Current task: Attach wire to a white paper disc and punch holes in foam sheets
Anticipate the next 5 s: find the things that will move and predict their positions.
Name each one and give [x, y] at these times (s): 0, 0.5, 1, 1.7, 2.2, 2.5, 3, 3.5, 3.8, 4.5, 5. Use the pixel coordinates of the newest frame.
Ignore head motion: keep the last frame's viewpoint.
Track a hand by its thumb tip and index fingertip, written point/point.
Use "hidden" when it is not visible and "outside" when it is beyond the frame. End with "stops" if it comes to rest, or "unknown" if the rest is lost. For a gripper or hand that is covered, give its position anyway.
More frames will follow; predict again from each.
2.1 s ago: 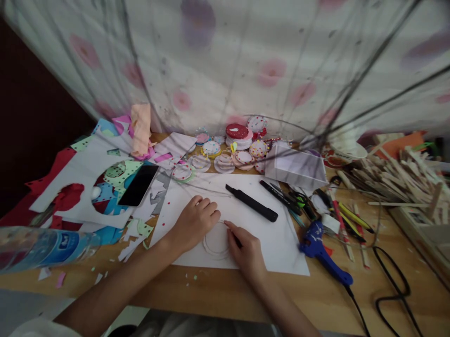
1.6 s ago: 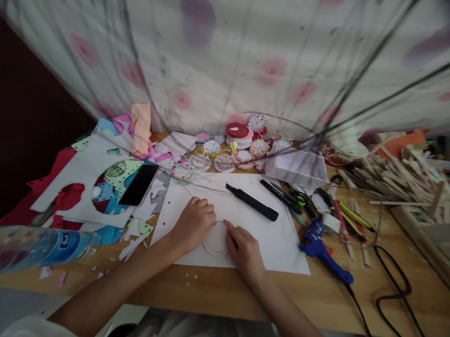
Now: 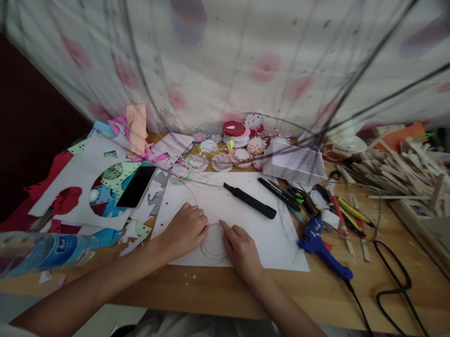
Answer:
white paper disc with wire: [214, 242] [214, 242] [214, 243] [215, 244] [214, 244] [214, 243] [215, 242] [216, 228] [215, 231] [215, 239] [214, 245]
left hand: [207, 225]/[203, 230] [204, 226]/[200, 234] [209, 227]/[202, 237] [211, 228]/[206, 241] [205, 236]/[207, 233] [207, 231]/[203, 237] [210, 236]/[204, 236] [228, 265]/[221, 260] [227, 243]/[221, 253] [234, 242]/[231, 244] [223, 224]/[220, 227]
right hand: [227, 233]/[220, 221] [226, 233]/[220, 221] [226, 234]/[219, 222] [226, 234]/[221, 221] [226, 233]/[220, 222] [226, 234]/[219, 222] [226, 234]/[219, 222] [227, 236]/[220, 222] [227, 237]/[219, 223] [233, 237]/[224, 240] [225, 234]/[221, 237]

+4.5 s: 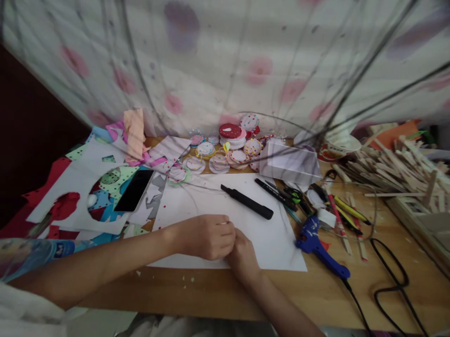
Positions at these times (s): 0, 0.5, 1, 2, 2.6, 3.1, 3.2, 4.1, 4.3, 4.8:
white paper disc with wire: [212, 241] [212, 247] [211, 245] [213, 252] [211, 248] [211, 250] [211, 250] [211, 250] [211, 251] [211, 243]
left hand: [230, 243]/[227, 246] [220, 226]/[217, 229] [216, 226]/[217, 227] [210, 236]/[199, 252] [210, 242]/[208, 244] [210, 239]/[209, 245] [209, 240]/[209, 246] [213, 239]/[212, 244] [214, 237]/[213, 244] [189, 246]/[198, 230]
right hand: [230, 238]/[222, 242] [222, 236]/[219, 239] [221, 238]/[215, 228] [220, 240]/[219, 245] [220, 240]/[212, 228] [220, 240]/[214, 233] [219, 240]/[214, 234] [219, 239]/[214, 235] [218, 240]/[213, 236] [223, 231]/[215, 224]

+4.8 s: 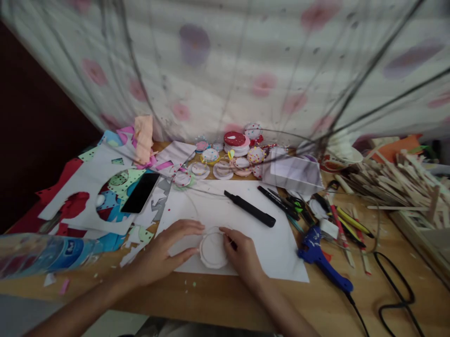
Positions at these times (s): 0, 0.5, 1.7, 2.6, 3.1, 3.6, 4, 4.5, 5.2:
white paper disc with wire: [214, 248] [201, 252] [212, 268] [216, 269] [213, 253] [209, 213] [206, 217] [205, 213] [206, 220]
blue hot glue gun: [319, 256] [319, 256] [319, 256] [319, 256] [319, 256] [315, 253] [307, 237] [294, 211] [274, 203]
left hand: [194, 249]/[203, 234] [203, 274]/[198, 230] [211, 249]/[213, 259] [214, 251]/[215, 260] [216, 239]/[210, 230] [206, 201]/[210, 197] [198, 200]/[214, 200] [198, 203]/[213, 202] [196, 217]/[219, 208]
right hand: [226, 236]/[218, 229] [220, 235]/[212, 234] [224, 258]/[227, 260] [227, 253]/[230, 254] [244, 240]/[240, 239] [319, 264]/[324, 252] unknown

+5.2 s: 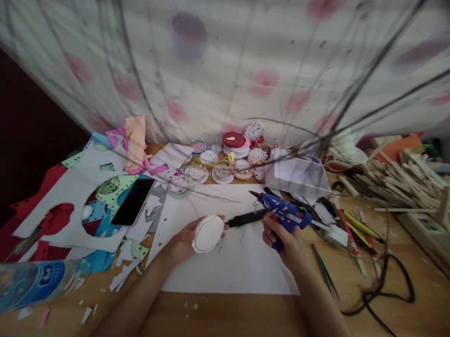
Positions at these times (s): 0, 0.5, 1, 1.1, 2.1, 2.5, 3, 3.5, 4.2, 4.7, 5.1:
blue hot glue gun: [284, 213] [260, 234] stops
left hand: [197, 232]/[222, 218] [201, 214]/[228, 236] [202, 215]/[227, 236] [202, 215]/[227, 237] [202, 213]/[225, 238] [202, 213]/[227, 232] [202, 212]/[226, 233] [201, 213]/[226, 232] [200, 214]/[225, 234] [204, 218]/[227, 236] [205, 219]/[225, 235]
right hand: [266, 219]/[269, 223] [252, 241]/[258, 244] [255, 243]/[262, 245] [256, 243]/[262, 244] [256, 243]/[265, 245] stops

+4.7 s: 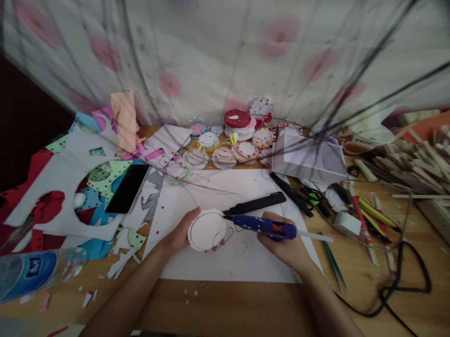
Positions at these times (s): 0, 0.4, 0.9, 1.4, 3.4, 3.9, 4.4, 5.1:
white paper disc with wire: [207, 230] [208, 231] [209, 231] [208, 230] [193, 241] [179, 237] [176, 240] [206, 211]
blue hot glue gun: [264, 227] [263, 226] [266, 226] [264, 226] hidden hidden [400, 290] [400, 290]
black utility knife: [255, 204] [255, 204] [255, 204] [255, 204] [255, 204] [255, 204] [249, 207] [245, 215]
left hand: [201, 208]/[227, 226] [203, 209]/[225, 224] [203, 208]/[225, 224] [201, 206]/[225, 228] [197, 245]/[197, 229] [183, 241]/[185, 229] [177, 244]/[181, 228] [210, 213]/[211, 208]

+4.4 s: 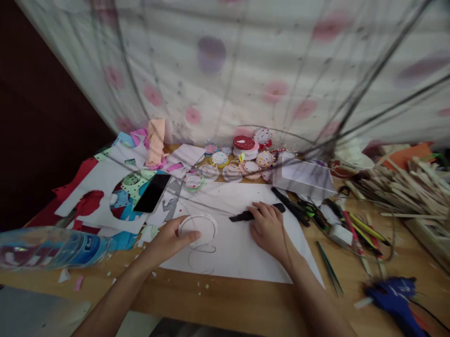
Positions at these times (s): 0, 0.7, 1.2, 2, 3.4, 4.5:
white paper disc with wire: [198, 229] [220, 212] [222, 212] [222, 212] [225, 214] [227, 224]
black utility knife: [255, 213] [252, 216] [241, 224] [242, 223] [242, 224] [270, 223]
left hand: [200, 231]/[200, 222] [223, 213]/[224, 210] [219, 218]/[223, 210] [219, 217]/[223, 209] [221, 220]/[227, 211] [229, 225]/[230, 220]
right hand: [256, 223]/[248, 210] [254, 222]/[252, 203] [246, 230]/[242, 212] [247, 230]/[242, 212] [248, 231]/[244, 214] [264, 212]/[257, 211]

